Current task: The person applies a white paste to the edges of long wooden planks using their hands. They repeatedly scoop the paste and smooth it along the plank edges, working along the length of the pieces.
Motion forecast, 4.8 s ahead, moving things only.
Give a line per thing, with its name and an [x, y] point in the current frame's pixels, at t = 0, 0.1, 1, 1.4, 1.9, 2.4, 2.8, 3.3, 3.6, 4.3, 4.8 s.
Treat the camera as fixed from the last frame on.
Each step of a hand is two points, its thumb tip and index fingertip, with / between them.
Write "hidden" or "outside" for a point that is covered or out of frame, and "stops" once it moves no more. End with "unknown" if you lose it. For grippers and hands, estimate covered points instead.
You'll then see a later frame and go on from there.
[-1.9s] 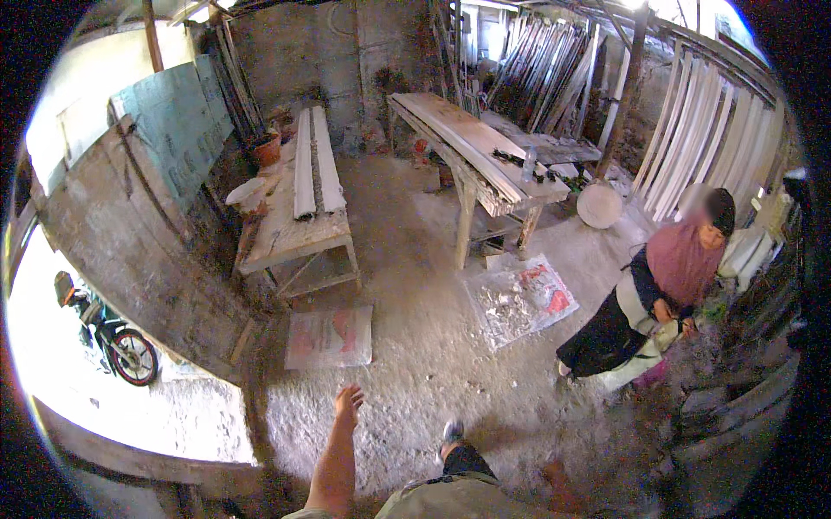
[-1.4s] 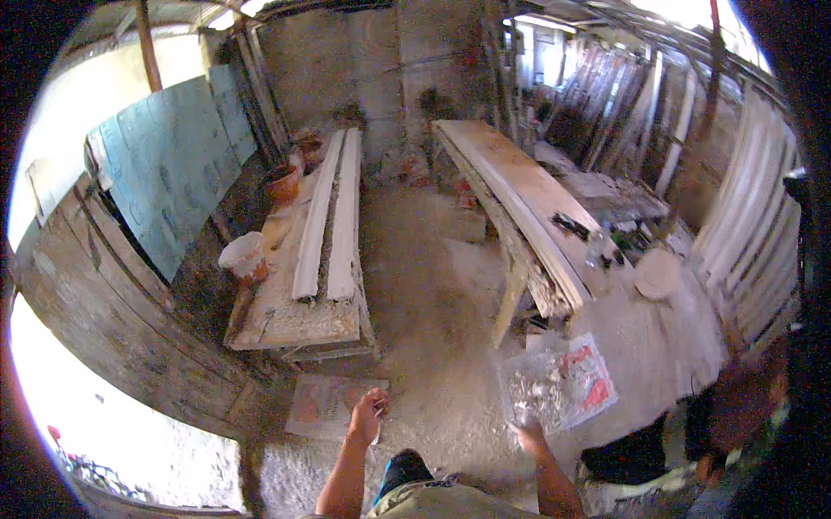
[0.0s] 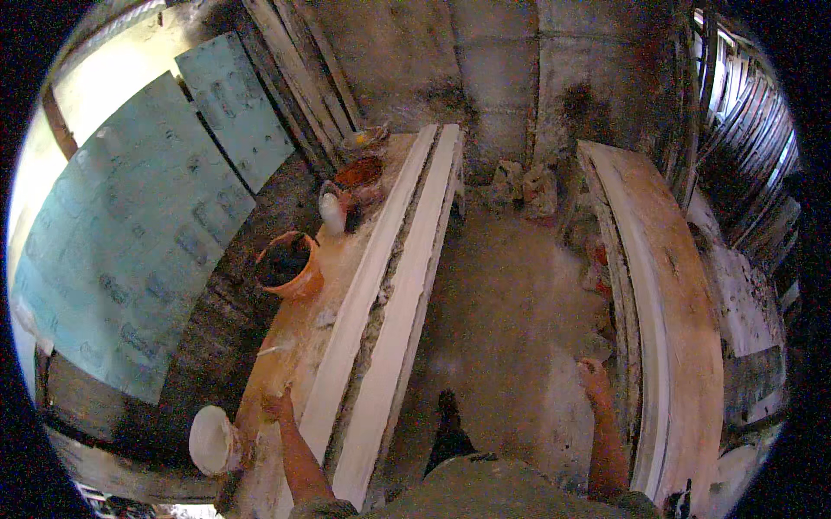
small blue-and-white scraper: [326, 317] [326, 317] [346, 243] [436, 136] [491, 110] [479, 105] [471, 116] [480, 111] [454, 116] [419, 140] [384, 166]
left hand: [292, 380]/[273, 378] [305, 362]/[284, 357] [340, 264]/[327, 268] [433, 156]/[425, 156] [470, 112]/[462, 106] [457, 141]/[448, 141] [433, 155]/[424, 155] [400, 174]/[391, 179] [409, 168]/[401, 169] [417, 164]/[409, 163] [404, 182]/[397, 185]
right hand: [581, 367]/[584, 363] [571, 346]/[577, 344] [549, 204]/[552, 207] [478, 145]/[474, 157] [490, 109]/[489, 114] [473, 114]/[474, 115] [467, 121]/[467, 120] [476, 120]/[477, 117] [455, 124]/[454, 120] [412, 146]/[409, 143] [380, 182]/[379, 183]

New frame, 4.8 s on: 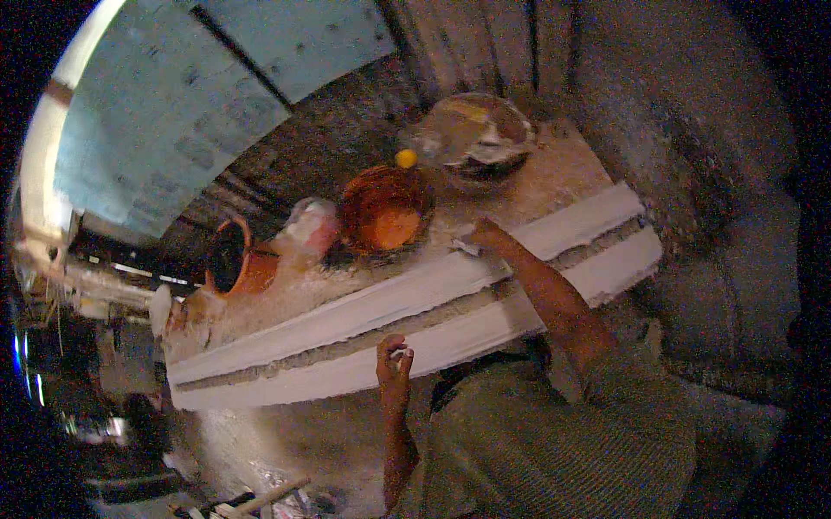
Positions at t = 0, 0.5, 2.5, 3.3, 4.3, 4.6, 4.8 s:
small blue-and-white scraper: [466, 243] [433, 290] [469, 277] hidden [434, 299] [629, 181] [642, 169]
left hand: [409, 350]/[402, 339] [419, 277]/[440, 274] [448, 274]/[464, 275] [402, 280]/[407, 280] [398, 298]/[408, 294] [402, 282]/[406, 279] [420, 294]/[419, 288]
right hand: [462, 236]/[465, 230] [437, 297]/[430, 281] [474, 294]/[465, 277] [571, 229]/[572, 224] [450, 308]/[440, 293] [615, 188]/[628, 183] [638, 177]/[645, 180]

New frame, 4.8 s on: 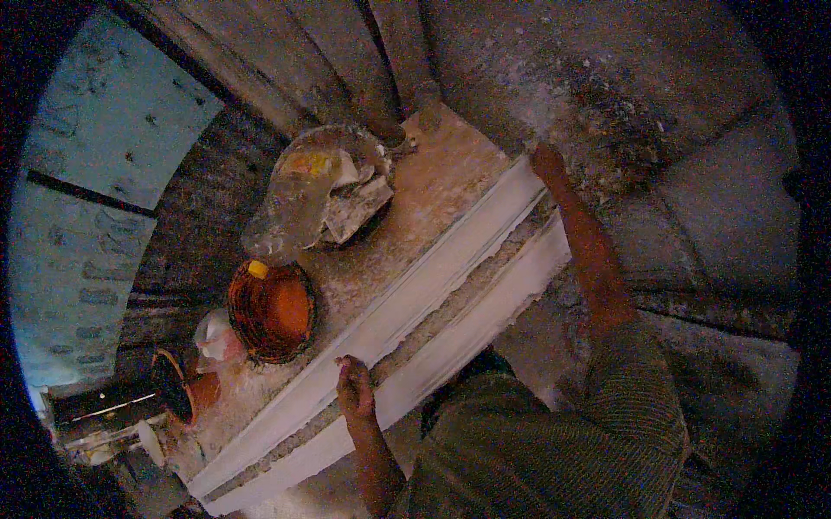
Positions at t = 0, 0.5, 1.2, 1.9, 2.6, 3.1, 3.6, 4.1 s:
small blue-and-white scraper: [534, 148] [449, 225] [316, 348] [379, 313] hidden hidden [247, 474] [336, 367]
lump of white paste: [333, 381] [314, 411] [293, 444] [296, 415] [301, 470] [281, 495] [256, 480] [252, 468]
left hand: [347, 368]/[344, 362] [329, 397]/[322, 393] [292, 444]/[288, 434] [296, 416]/[287, 404] [277, 466]/[282, 464] [273, 495]/[274, 491] [241, 477]/[250, 466] [233, 467]/[237, 457]
right hand: [531, 157]/[539, 157] [487, 188]/[492, 180] [311, 352]/[310, 341] [383, 328]/[366, 316] [442, 236]/[443, 228] [273, 410]/[275, 405] [258, 478]/[243, 472] [332, 379]/[342, 365]

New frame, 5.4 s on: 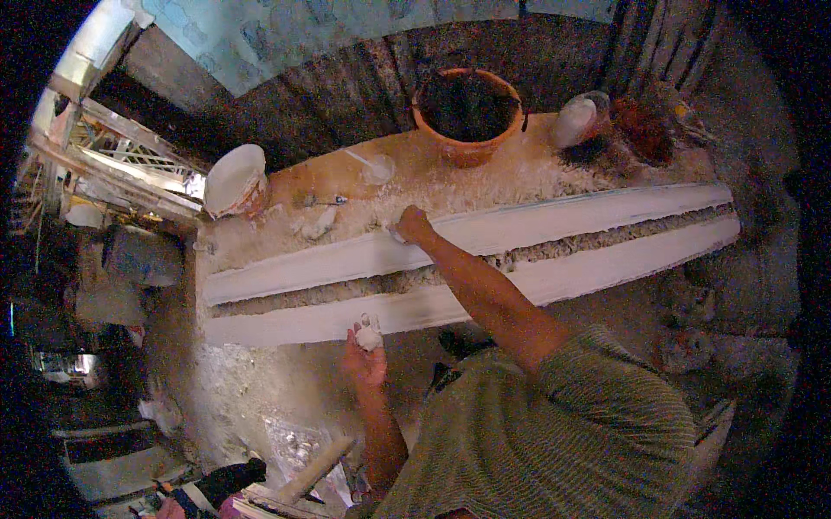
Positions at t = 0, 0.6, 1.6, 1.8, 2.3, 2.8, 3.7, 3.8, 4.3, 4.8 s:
small blue-and-white scraper: [397, 232] [471, 265] hidden hidden [342, 275] [537, 252] [697, 228] [695, 225] [639, 237] [540, 255]
lump of white paste: [369, 337] [442, 275] [375, 353] [342, 365] [342, 324] [430, 242] [473, 252] [474, 253] [453, 264] [368, 306]
left hand: [348, 333]/[356, 323] [430, 256]/[439, 252] [352, 344]/[365, 326] [322, 357]/[333, 346] [328, 315]/[339, 308] [416, 228]/[428, 219] [461, 228]/[468, 233] [459, 230]/[470, 235] [439, 242]/[451, 245] [356, 288]/[365, 286]
right hand: [394, 226]/[404, 220] [486, 274]/[469, 261] [480, 211]/[480, 207] [389, 227]/[390, 224] [346, 283]/[344, 265] [541, 265]/[535, 244] [698, 228]/[701, 228] [693, 226]/[698, 227] [638, 240]/[644, 242] [541, 267]/[547, 266]

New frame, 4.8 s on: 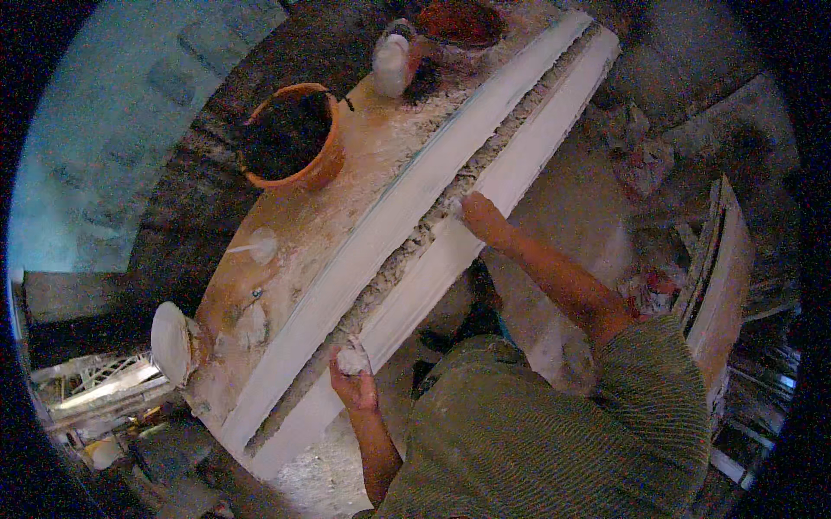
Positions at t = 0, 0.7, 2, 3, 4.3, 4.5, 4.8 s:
small blue-and-white scraper: [454, 206] [379, 289] [462, 188] [443, 215] [391, 262] [423, 195] [443, 177]
lump of white paste: [352, 359] [373, 302] [350, 341] [362, 341] [380, 286] [420, 226] [444, 205]
left hand: [332, 354]/[337, 347] [350, 289]/[367, 277] [331, 333]/[331, 327] [368, 338]/[353, 327] [370, 274]/[367, 266] [426, 216]/[408, 206] [441, 191]/[431, 184]
right hand: [463, 216]/[467, 210] [401, 300]/[374, 283] [469, 194]/[466, 187] [436, 223]/[442, 206] [406, 262]/[402, 245] [450, 200]/[443, 185] [554, 106]/[558, 96]

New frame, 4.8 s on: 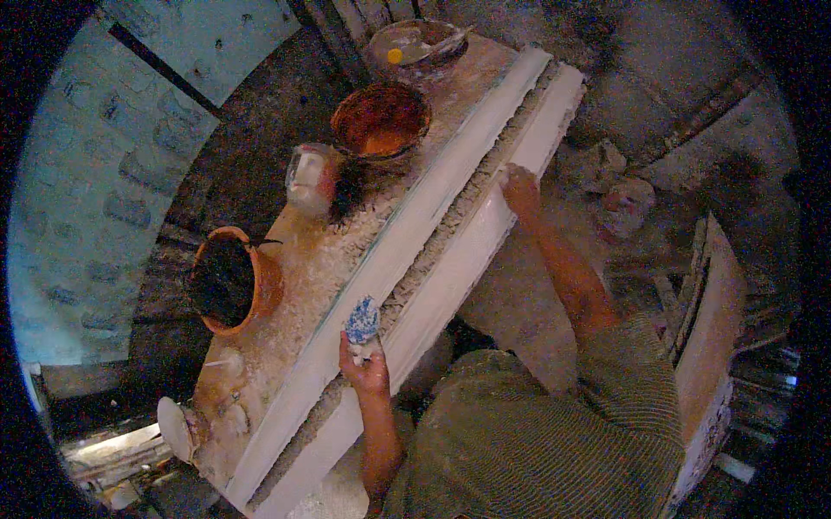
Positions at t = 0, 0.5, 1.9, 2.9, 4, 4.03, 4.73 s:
small blue-and-white scraper: [364, 319] [359, 336] [335, 422] [416, 304] [341, 397] [342, 400] hidden
lump of white paste: [365, 349] [362, 363] [352, 434] [307, 480] [279, 508] [280, 508] [279, 471]
left hand: [360, 337]/[353, 327] [361, 353]/[345, 347] [328, 425]/[328, 418] [294, 486]/[295, 480] [268, 509]/[268, 508] [268, 509]/[268, 507] [263, 467]/[264, 464]
right hand: [502, 186]/[508, 172] [500, 193]/[501, 182] [350, 428]/[319, 435] [413, 313]/[421, 305] [345, 407]/[349, 399] [346, 409]/[350, 400] [325, 420]/[327, 418]

